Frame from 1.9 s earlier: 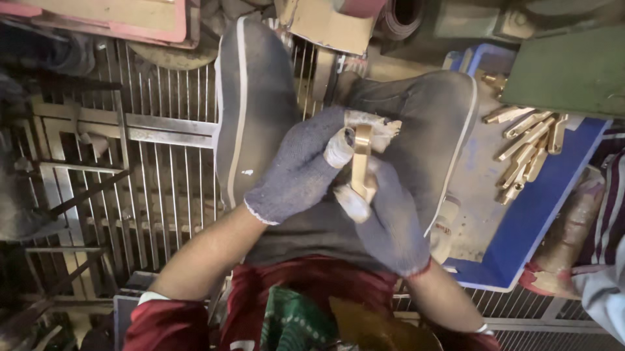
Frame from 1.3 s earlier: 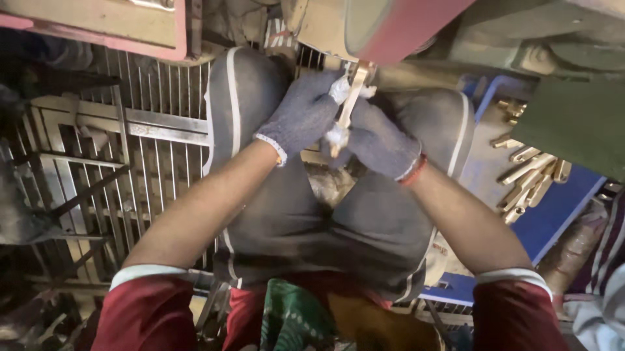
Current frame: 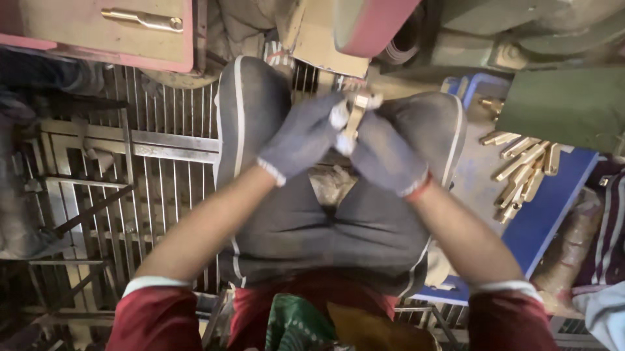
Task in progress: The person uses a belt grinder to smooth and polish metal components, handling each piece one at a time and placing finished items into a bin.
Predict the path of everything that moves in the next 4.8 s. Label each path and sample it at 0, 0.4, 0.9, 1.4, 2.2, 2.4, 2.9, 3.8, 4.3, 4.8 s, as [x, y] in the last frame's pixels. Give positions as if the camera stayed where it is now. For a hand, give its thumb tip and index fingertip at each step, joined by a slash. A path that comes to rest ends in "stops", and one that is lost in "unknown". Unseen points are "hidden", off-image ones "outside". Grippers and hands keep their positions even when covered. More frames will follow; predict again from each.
brass metal component: [354, 119] [347, 123] [345, 122] [321, 137] [184, 24] [173, 51] stops
brass metal component: hidden hidden hidden hidden hidden hidden hidden [524, 161] [506, 260] [366, 202]
left hand: [340, 117]/[357, 97] [344, 100]/[355, 103] [342, 98]/[351, 101] [338, 144]/[338, 122] [194, 43]/[196, 33] [251, 67]/[256, 55] [322, 127]/[330, 114] [323, 134]/[337, 121] [424, 223]/[443, 193] [368, 206]/[368, 161]
right hand: [343, 131]/[333, 123] [340, 132]/[326, 135] [337, 100]/[325, 108] [319, 174]/[317, 150] [356, 176]/[363, 158] [495, 204]/[502, 186] [488, 195]/[496, 204] [495, 169]/[496, 172] [514, 259]/[513, 253] [395, 222]/[408, 195]

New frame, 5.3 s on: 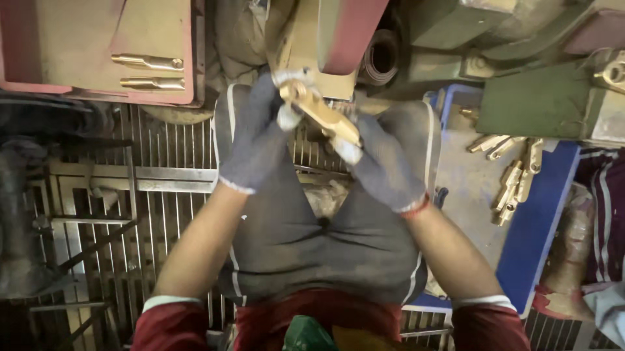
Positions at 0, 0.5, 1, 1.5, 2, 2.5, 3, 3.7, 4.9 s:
brass metal component: [320, 111] [316, 93] [312, 109] [316, 102] [323, 122] [346, 195] [338, 184] [316, 100] [324, 128]
left hand: [300, 112]/[303, 75] [303, 69]/[292, 65] [297, 80]/[299, 78] [301, 72]/[296, 73] [298, 94]/[304, 94] [334, 152]/[346, 126] [315, 160]/[339, 124] [303, 69]/[297, 65] [301, 93]/[303, 98]
right hand: [338, 143]/[338, 129] [331, 126]/[323, 115] [327, 135]/[318, 146] [330, 129]/[319, 136] [341, 144]/[324, 151] [315, 276]/[356, 211] [331, 234]/[341, 199] [323, 128]/[314, 123] [338, 150]/[324, 159]

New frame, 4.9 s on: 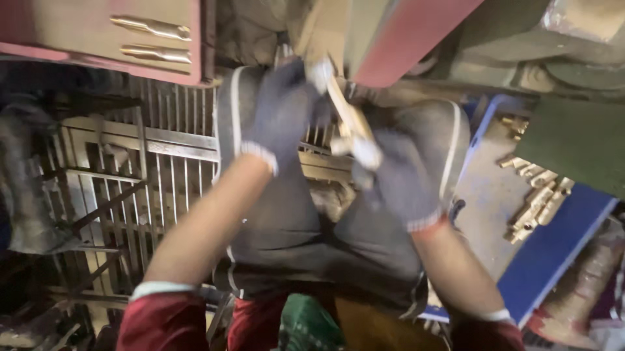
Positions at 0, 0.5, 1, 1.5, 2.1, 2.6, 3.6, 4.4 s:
brass metal component: [346, 112] [344, 190] [381, 135] [371, 86] [372, 92] [366, 87] [383, 70] [393, 81]
left hand: [326, 67]/[328, 72] [325, 160]/[373, 130] [329, 126]/[338, 102] [328, 69]/[332, 81] [326, 79]/[337, 82] [325, 69]/[335, 79] [330, 84]/[341, 63] [344, 90]/[357, 82]
right hand: [358, 142]/[339, 148] [320, 253]/[358, 198] [398, 156]/[418, 127] [394, 81]/[400, 76] [401, 93]/[403, 81] [395, 82]/[401, 76] [413, 83]/[414, 70] [421, 89]/[420, 79]

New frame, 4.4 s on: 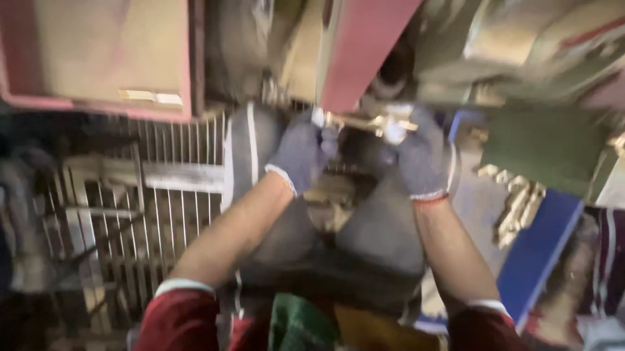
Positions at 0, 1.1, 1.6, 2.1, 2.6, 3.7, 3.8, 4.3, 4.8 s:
brass metal component: [365, 123] [359, 130] [345, 142] [339, 140] [347, 137] [367, 230] [370, 226] [365, 131] [356, 128]
left hand: [324, 132]/[335, 125] [313, 145]/[319, 124] [306, 138]/[312, 128] [301, 136]/[307, 125] [305, 134]/[311, 126] [321, 181]/[350, 171] [320, 183]/[347, 172] [319, 124]/[331, 111] [322, 125]/[331, 117]
right hand: [390, 129]/[388, 120] [380, 141]/[382, 128] [370, 138]/[371, 129] [365, 128]/[360, 116] [369, 135]/[370, 123] [372, 257]/[401, 237] [378, 252]/[407, 230] [381, 134]/[381, 121] [387, 123]/[386, 117]

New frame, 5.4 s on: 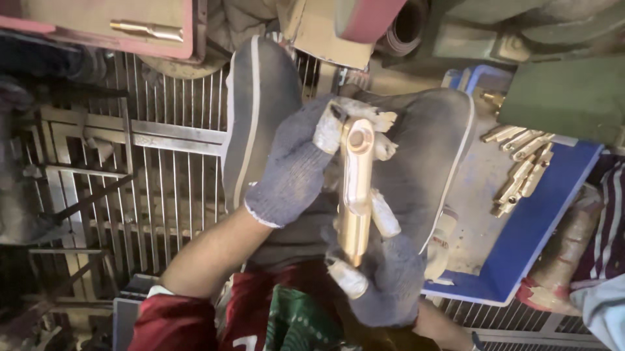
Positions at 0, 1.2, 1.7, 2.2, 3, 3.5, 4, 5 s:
brass metal component: [356, 190] [358, 101] [358, 110] [367, 133] [351, 117] [336, 117] [298, 97] [185, 40]
brass metal component: hidden hidden hidden hidden hidden hidden [544, 193] [400, 196]
left hand: [340, 128]/[365, 117] [350, 86]/[361, 82] [342, 79]/[355, 87] [345, 141]/[354, 121] [339, 98]/[351, 106] [316, 138]/[318, 111] [192, 23]/[185, 9] [400, 196]/[403, 145]
right hand: [337, 265]/[372, 203] [340, 119]/[331, 106] [342, 99]/[331, 100] [347, 166]/[352, 132] [341, 109]/[330, 115] [348, 181]/[350, 153] [515, 203]/[521, 202] [434, 203]/[389, 207]

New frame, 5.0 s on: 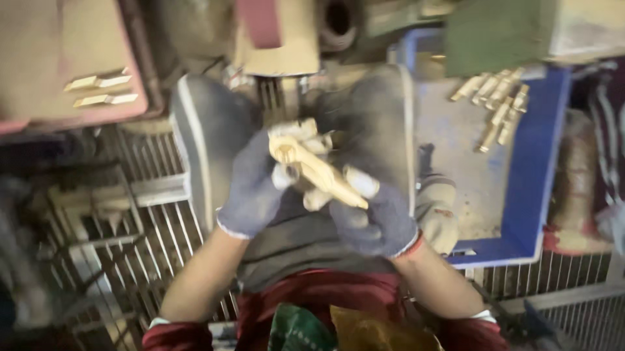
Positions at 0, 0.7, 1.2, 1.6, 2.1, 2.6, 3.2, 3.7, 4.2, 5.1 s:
brass metal component: [318, 173] [267, 84] [268, 89] [272, 92] [271, 148] [277, 146] [263, 89] [277, 118] [306, 113] [299, 93]
left hand: [295, 168]/[308, 129] [247, 63]/[236, 54] [241, 60]/[245, 55] [246, 63]/[241, 56] [232, 120]/[233, 103] [225, 135]/[257, 91] [238, 61]/[233, 57] [238, 82]/[243, 87] [249, 124]/[254, 104] [254, 100]/[262, 97]
right hand: [356, 171]/[321, 187] [283, 113]/[277, 109] [285, 113]/[278, 124] [284, 118]/[274, 120] [293, 193]/[286, 165] [297, 189]/[299, 151] [278, 116]/[273, 121] [298, 134]/[289, 146] [327, 128]/[339, 94] [311, 81]/[316, 70]

